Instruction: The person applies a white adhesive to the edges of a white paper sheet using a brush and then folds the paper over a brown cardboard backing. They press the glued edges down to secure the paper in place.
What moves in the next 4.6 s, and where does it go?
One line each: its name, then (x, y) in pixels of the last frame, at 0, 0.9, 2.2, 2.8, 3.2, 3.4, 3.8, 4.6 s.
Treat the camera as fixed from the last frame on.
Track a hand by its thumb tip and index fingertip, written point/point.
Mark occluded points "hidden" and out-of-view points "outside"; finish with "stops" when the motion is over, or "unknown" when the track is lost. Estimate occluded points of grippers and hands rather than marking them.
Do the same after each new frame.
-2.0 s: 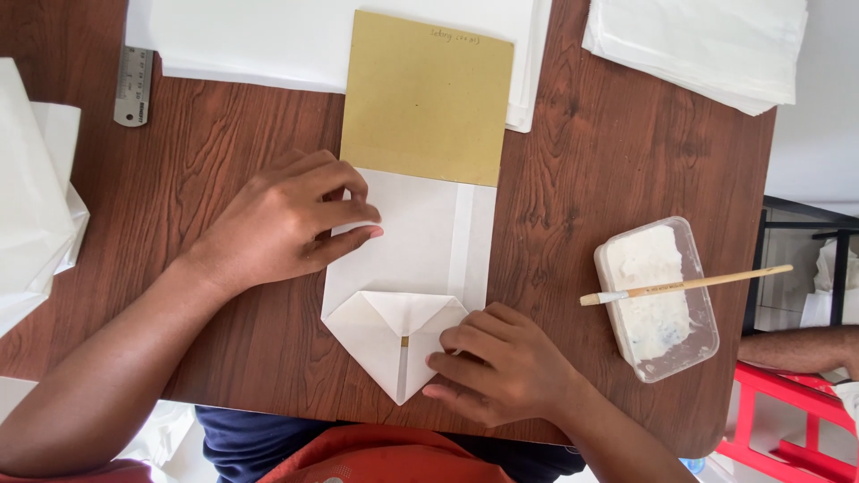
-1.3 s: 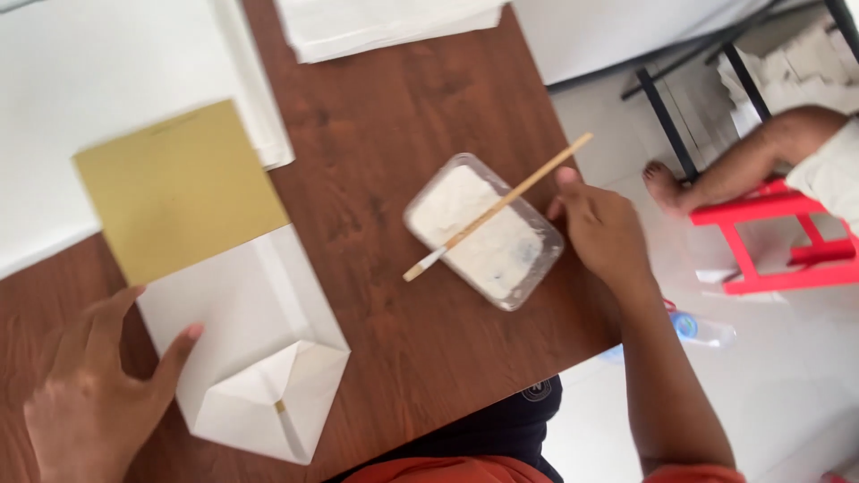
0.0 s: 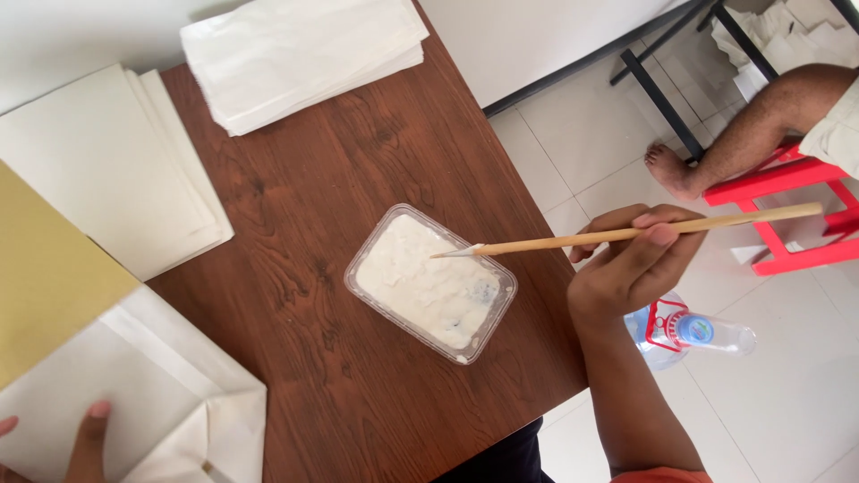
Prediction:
wooden glue brush: (628, 233) (591, 253) (609, 254) (595, 245) (576, 243) (590, 240) (591, 244) (324, 338)
white folded paper bag: (134, 402) (134, 402) (134, 402) (134, 402) (134, 402) (134, 402) (63, 423) (122, 389)
right hand: (670, 236)/(638, 225) (634, 243)/(609, 237) (654, 241)/(628, 241) (643, 226)/(617, 232) (627, 216)/(601, 226) (652, 218)/(622, 225) (656, 233)/(629, 223) (361, 315)/(396, 296)

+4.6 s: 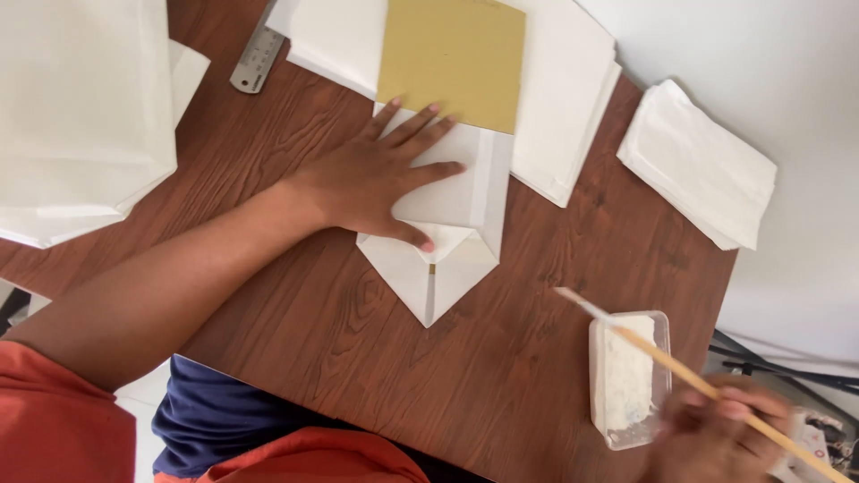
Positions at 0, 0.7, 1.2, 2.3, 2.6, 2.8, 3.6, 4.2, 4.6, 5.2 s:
wooden glue brush: (698, 382) (516, 376) (523, 376) (563, 372) (551, 390) (540, 374) (533, 380) (541, 394) (540, 386) (541, 386)
right hand: (735, 399)/(728, 400) (553, 398)/(537, 383) (548, 390)/(527, 380) (593, 382)/(578, 373) (584, 398)/(569, 392) (578, 393)/(562, 379) (554, 392)/(534, 380) (563, 410)/(545, 393) (564, 401)/(548, 386) (556, 389)/(530, 376)

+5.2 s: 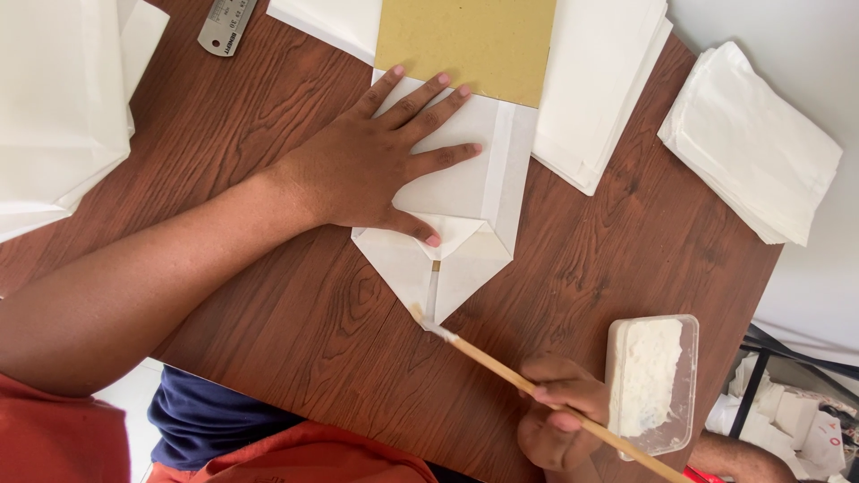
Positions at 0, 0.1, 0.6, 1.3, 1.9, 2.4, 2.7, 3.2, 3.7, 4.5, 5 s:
wooden glue brush: (553, 402) (563, 411) (585, 408) (547, 392) (589, 419) (686, 411) (776, 384) (688, 366) stops
left hand: (438, 250)/(480, 144) (438, 250)/(480, 145) (439, 249)/(479, 144) (439, 247)/(481, 143) (440, 246)/(481, 144) (439, 249)/(483, 143) (433, 254)/(487, 149) (410, 249)/(473, 157) (421, 254)/(478, 160) (434, 280)/(474, 159) (433, 277)/(474, 160)
right hand: (570, 414)/(541, 394) (593, 430)/(565, 409) (615, 431)/(590, 412) (559, 401)/(530, 380) (609, 432)/(577, 408) (661, 403)/(623, 391) (773, 364)/(824, 382) (728, 356)/(732, 378) (770, 360)/(754, 389) (436, 345)/(449, 348) (453, 316)/(452, 313)

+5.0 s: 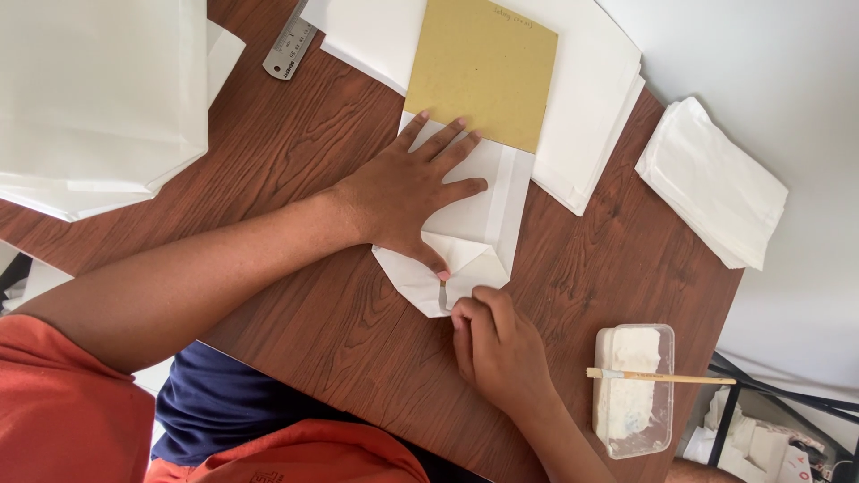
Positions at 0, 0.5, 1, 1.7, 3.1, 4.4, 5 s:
white folded paper bag: (454, 217) (457, 217) (467, 221) (448, 252) (441, 243) stops
yellow-brown cardboard sheet: (482, 74) (482, 74) (482, 74) (482, 99) stops
left hand: (445, 284)/(484, 183) (449, 283)/(485, 183) (449, 263)/(483, 219) (394, 316)/(392, 330) (411, 304)/(400, 303) (417, 289)/(405, 261) (422, 293)/(407, 261)
right hand: (464, 317)/(462, 316) (437, 342)/(430, 310) (449, 318)/(442, 313) (468, 333)/(478, 346) (440, 318)/(451, 314) (449, 321)/(469, 293) (435, 329)/(461, 274)

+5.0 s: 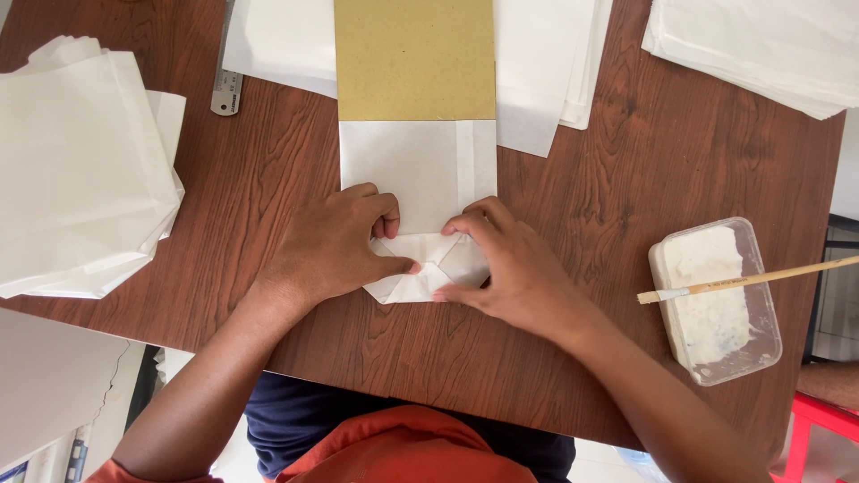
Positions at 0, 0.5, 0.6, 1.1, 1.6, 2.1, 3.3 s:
white folded paper bag: (419, 212) (419, 210) (419, 211) (422, 219) (420, 240) (434, 257) (347, 333)
yellow-brown cardboard sheet: (415, 54) (415, 54) (415, 54) (419, 55) (414, 79) (424, 67) outside
left hand: (413, 266)/(391, 240) (400, 296)/(390, 242) (399, 296)/(391, 243) (400, 319)/(402, 304) (420, 389)/(410, 330) (420, 400)/(414, 356) (37, 427)/(40, 338)
right hand: (443, 298)/(450, 235) (438, 276)/(440, 231) (439, 274)/(439, 233) (435, 306)/(454, 305) (493, 249)/(514, 227) (484, 269)/(471, 232) (478, 377)/(489, 390)

